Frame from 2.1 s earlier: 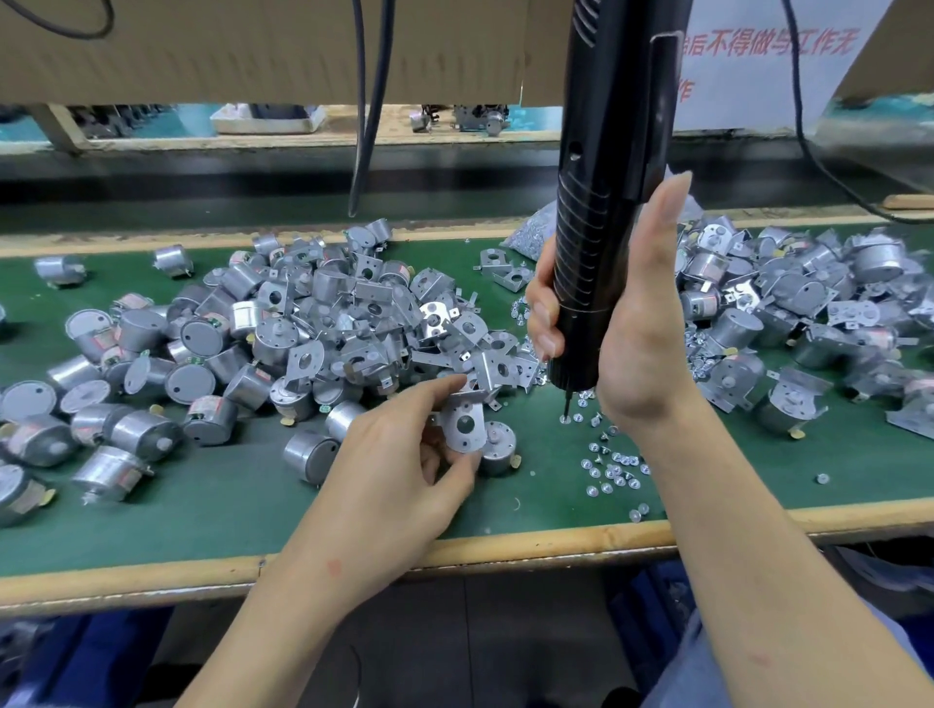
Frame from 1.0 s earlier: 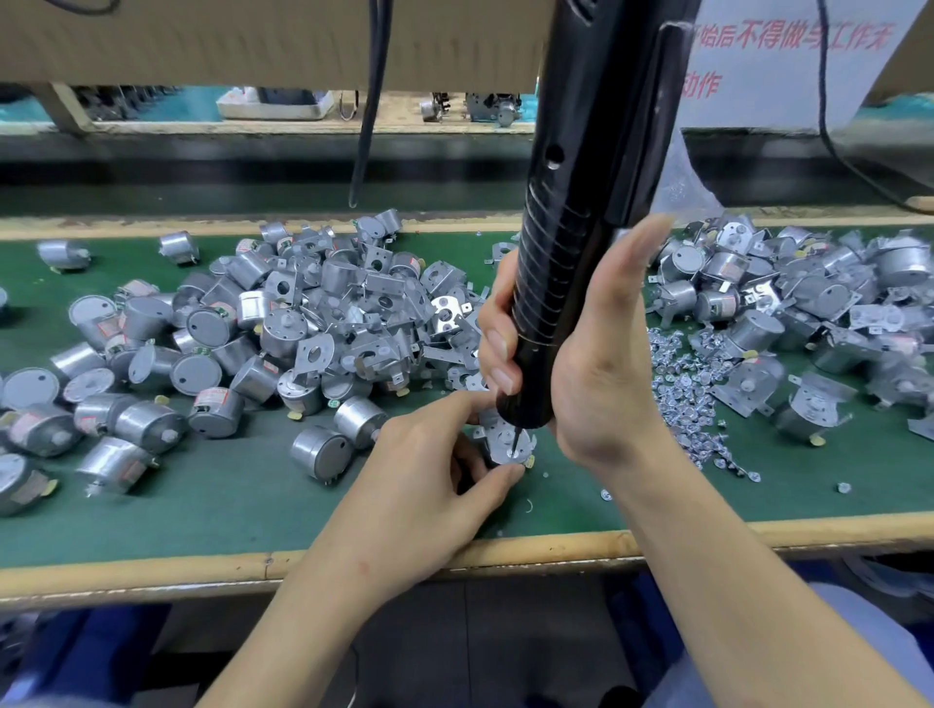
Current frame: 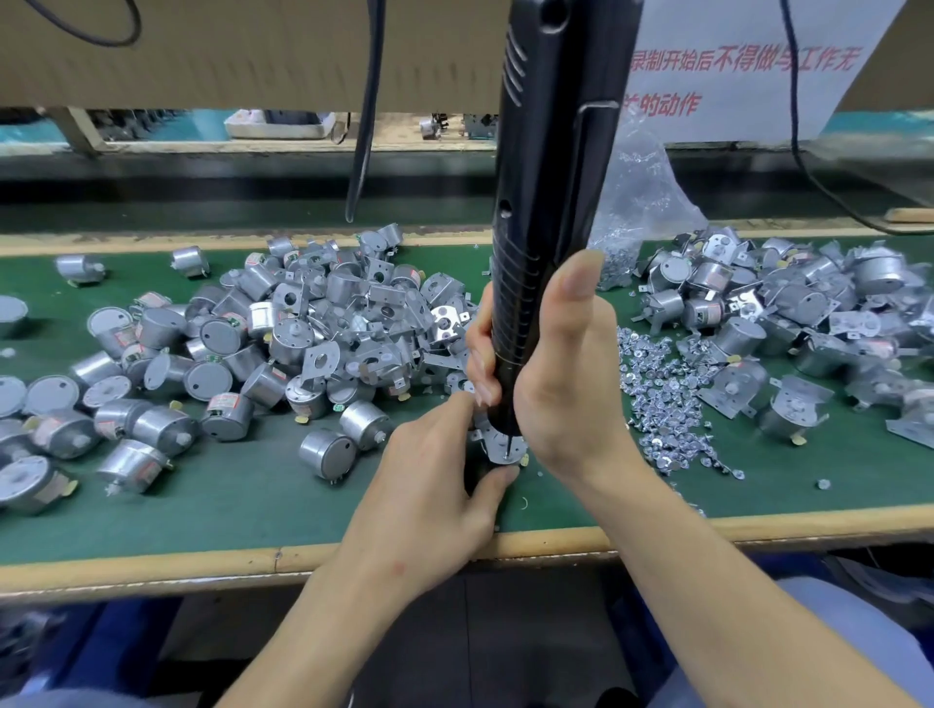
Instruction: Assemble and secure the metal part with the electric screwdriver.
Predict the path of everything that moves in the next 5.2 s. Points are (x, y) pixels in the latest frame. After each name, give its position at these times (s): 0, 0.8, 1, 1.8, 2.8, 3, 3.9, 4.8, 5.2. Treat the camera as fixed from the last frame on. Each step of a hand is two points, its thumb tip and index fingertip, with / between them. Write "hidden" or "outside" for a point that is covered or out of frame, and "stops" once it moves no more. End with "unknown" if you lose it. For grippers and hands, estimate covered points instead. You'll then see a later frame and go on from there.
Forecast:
black electric screwdriver: (552, 190) (659, 210) (655, 220) (670, 210) (621, 224) (611, 226) (555, 188) (537, 200) (523, 193)
small silver screw: hidden hidden hidden hidden (579, 440) (571, 446) (499, 418) (494, 427) (493, 430)
left hand: (514, 463)/(495, 432) (522, 470)/(510, 404) (511, 439)/(510, 405) (536, 476)/(510, 415) (523, 470)/(506, 415) (524, 473)/(505, 415) (528, 475)/(497, 423) (531, 473)/(495, 427) (524, 470)/(491, 429)
right hand: (575, 245)/(481, 346) (730, 225)/(587, 297) (721, 233)/(591, 308) (721, 233)/(589, 299) (668, 242)/(557, 318) (664, 244)/(548, 320) (590, 202)/(480, 286) (573, 219)/(467, 299) (546, 213)/(466, 316)

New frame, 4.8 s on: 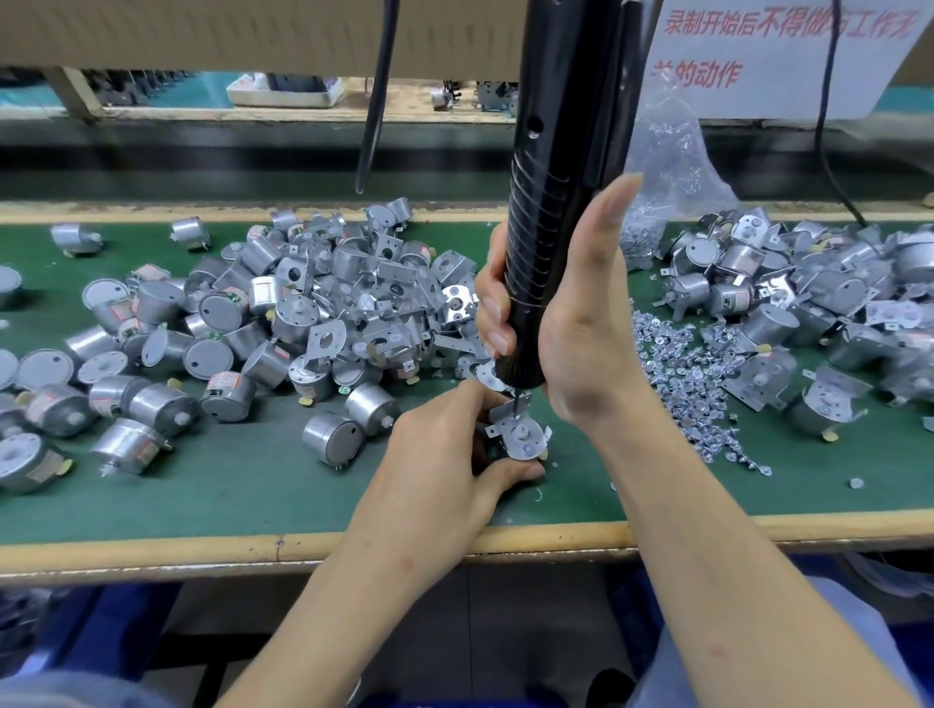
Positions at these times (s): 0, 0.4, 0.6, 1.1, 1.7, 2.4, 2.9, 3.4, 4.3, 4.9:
black electric screwdriver: (565, 168) (550, 160) (562, 161) (570, 159) (537, 91) (448, 18) (448, 18) (527, 77) (675, 205) (665, 216)
round silver motor: (372, 409) (372, 409) (372, 409) (372, 409) (372, 409) (372, 409) (378, 407) (385, 405) (517, 427) (515, 428)
left hand: (547, 463)/(510, 415) (540, 460)/(505, 417) (541, 461)/(519, 403) (541, 456)/(517, 406) (549, 463)/(521, 413) (636, 408)/(581, 316) (439, 411)/(400, 379) (394, 421)/(366, 407) (537, 443)/(500, 420) (539, 446)/(499, 397)
right hand: (618, 183)/(487, 275) (587, 174)/(485, 294) (600, 182)/(496, 290) (612, 189)/(494, 295) (515, 249)/(532, 255) outside/(770, 228) (482, 257)/(542, 202) (453, 221)/(478, 204) (786, 195)/(602, 311) (764, 212)/(602, 322)

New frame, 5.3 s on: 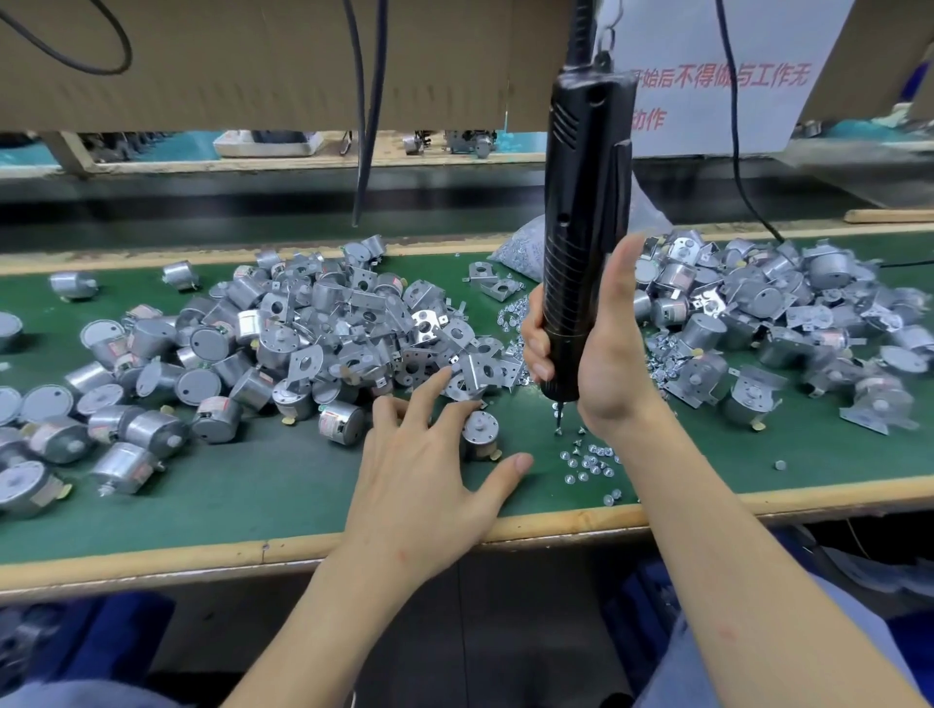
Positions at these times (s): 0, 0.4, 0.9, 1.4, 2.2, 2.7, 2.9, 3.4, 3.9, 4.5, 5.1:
black electric screwdriver: (584, 234) (581, 237) (582, 241) (579, 243) (560, 208) (563, 202) (560, 201) (550, 194) (543, 192) (533, 191) (567, 187)
metal mounting bracket: hidden hidden (430, 388) (401, 402) (446, 432) (413, 405) (399, 415) (436, 407) (445, 393) (464, 408) (484, 427)
small silver screw: (558, 431) (560, 431) (558, 435) (558, 437) (540, 420) (544, 418) (541, 416) (531, 410) (524, 404) (520, 410) (516, 408)
left hand: (527, 456)/(480, 403) (524, 448)/(460, 376) (463, 402)/(424, 364) (426, 405)/(413, 375) (504, 446)/(462, 420) (440, 409)/(423, 385) (426, 407)/(411, 387) (436, 409)/(460, 405) (439, 401)/(459, 340) (483, 403)/(490, 405) (501, 461)/(487, 401)
right hand: (630, 233)/(533, 327) (628, 237)/(533, 329) (630, 239)/(534, 332) (632, 240)/(533, 335) (607, 215)/(508, 314) (612, 212)/(512, 312) (606, 214)/(507, 311) (594, 213)/(500, 306) (592, 197)/(491, 302) (568, 214)/(482, 306) (601, 201)/(493, 298)

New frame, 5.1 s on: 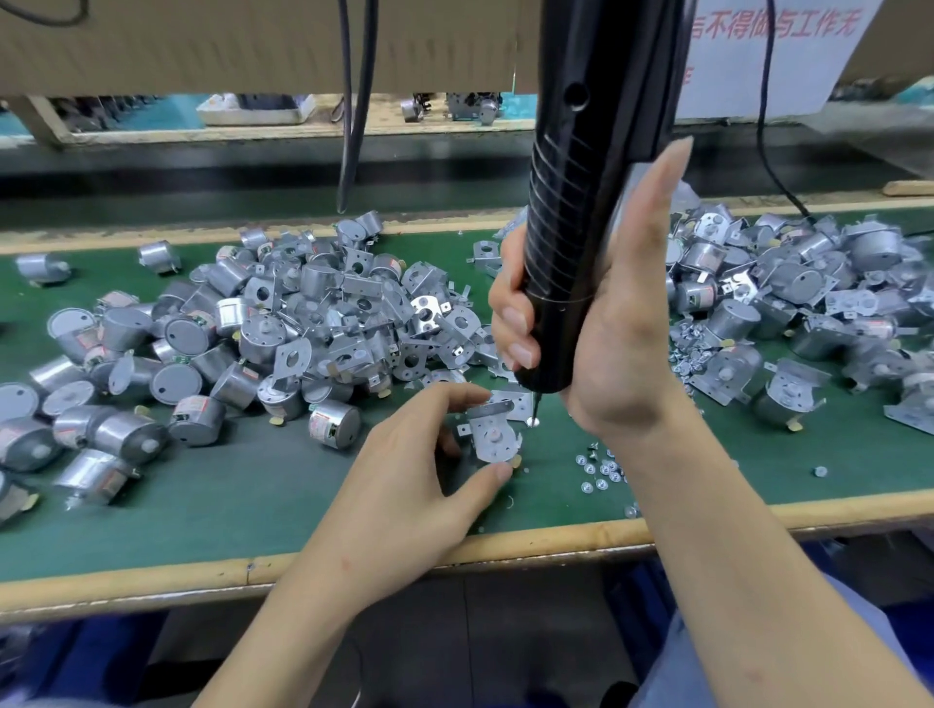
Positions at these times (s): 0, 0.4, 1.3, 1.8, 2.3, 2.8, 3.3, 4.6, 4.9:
black electric screwdriver: (595, 153) (551, 172) (532, 199) (526, 198) (543, 186) (633, 197) (689, 215) (680, 214) (646, 226)
small silver screw: (533, 422) (506, 441) (489, 457) hidden hidden hidden hidden hidden hidden
small silver screw: hidden hidden hidden hidden hidden hidden hidden (594, 448) (573, 441)
left hand: (511, 469)/(496, 402) (506, 466)/(492, 420) (511, 466)/(490, 434) (501, 466)/(496, 446) (503, 461)/(481, 418) (516, 464)/(491, 410) (503, 443)/(492, 419) (510, 470)/(493, 419) (513, 472)/(491, 418)
right hand: (641, 170)/(505, 291) (605, 203)/(477, 317) (587, 226)/(464, 336) (595, 230)/(461, 352) (592, 247)/(464, 355) (708, 215)/(557, 312) (736, 238)/(585, 326) (723, 242)/(574, 325) (690, 240)/(556, 326)

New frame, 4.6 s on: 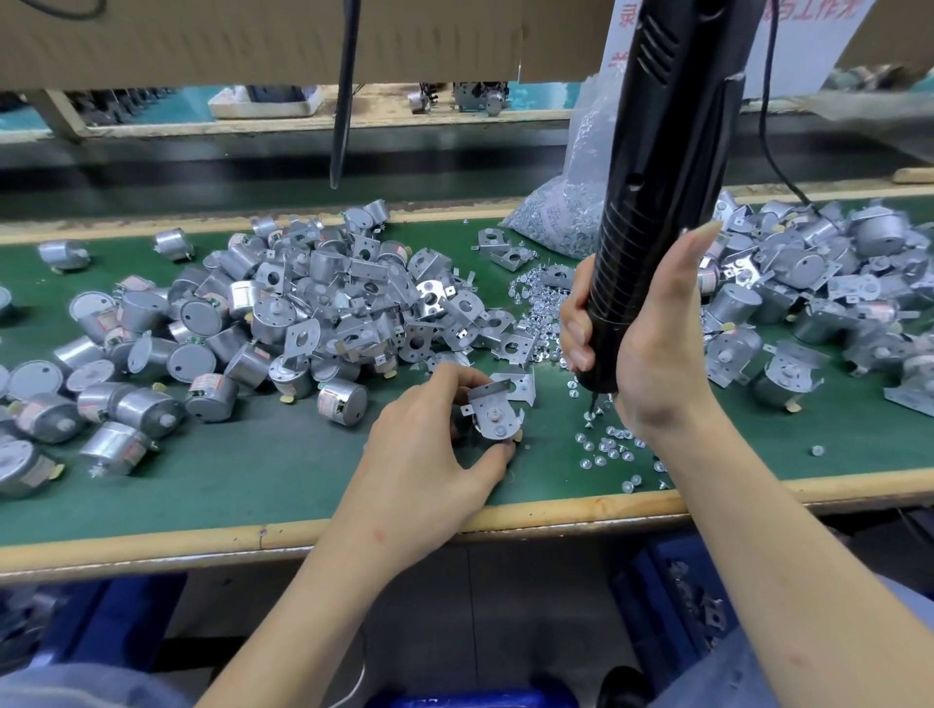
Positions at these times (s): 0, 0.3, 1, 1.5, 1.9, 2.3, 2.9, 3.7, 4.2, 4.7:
black electric screwdriver: (660, 175) (631, 188) (597, 144) (523, 151) (512, 152) (499, 153) (523, 134) outside stops
small silver screw: (590, 416) (569, 410) (519, 400) (485, 401) (486, 402) hidden hidden hidden hidden hidden
left hand: (512, 446)/(495, 396) (514, 448)/(493, 396) (517, 448)/(493, 398) (518, 444)/(491, 394) (518, 444)/(491, 395) (515, 442)/(490, 390) (527, 439)/(495, 395) (590, 400)/(549, 317) (421, 400)/(384, 368) (358, 398)/(332, 383)
right hand: (711, 213)/(572, 301) (680, 212)/(555, 301) (649, 162)/(511, 268) (571, 174)/(461, 282) (563, 181)/(460, 287) (548, 174)/(457, 300) (525, 197)/(472, 292) (904, 234)/(728, 238) (464, 249)/(528, 198) (400, 215)/(480, 127)

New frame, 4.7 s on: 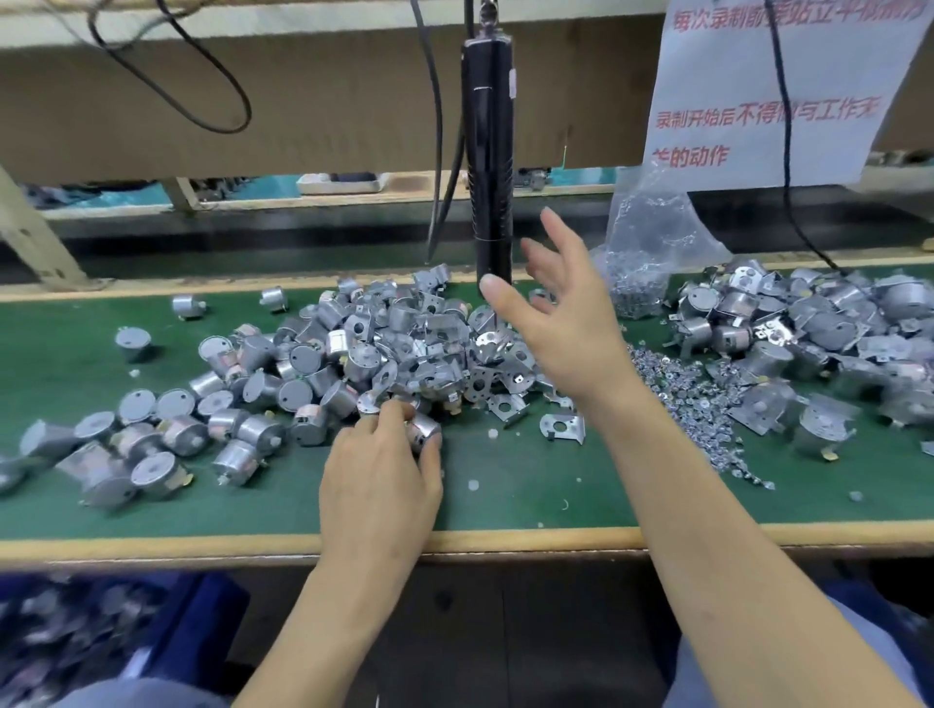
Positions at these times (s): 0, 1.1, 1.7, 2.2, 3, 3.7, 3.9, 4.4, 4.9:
black electric screwdriver: (489, 161) (505, 187) (681, 264) (677, 277) (681, 291) (680, 296) (686, 290) (674, 282) (669, 272)
round silver motor: (422, 431) (538, 472) (537, 469) (535, 468) (536, 469) (536, 467) (541, 467) (554, 461) (554, 461)
metal mounting bracket: (562, 426) (562, 426) (562, 426) (562, 426) (562, 426) (562, 426) (562, 426) (565, 426) (484, 453)
small silver screw: hidden hidden hidden hidden (634, 462) (635, 461) (633, 457) (619, 445) (616, 441)
left hand: (432, 429)/(410, 417) (555, 483)/(553, 439) (559, 483)/(549, 443) (558, 482)/(550, 444) (558, 480)/(547, 444) (557, 480)/(544, 443) (559, 479)/(550, 439) (594, 485)/(567, 436) (472, 444)/(496, 427)
right hand: (480, 282)/(541, 215) (477, 288)/(484, 260) (687, 233)/(602, 307) (674, 244)/(602, 315) (674, 254)/(606, 324) (675, 261)/(607, 328) (679, 255)/(610, 324) (661, 262)/(596, 333) (662, 252)/(595, 318)

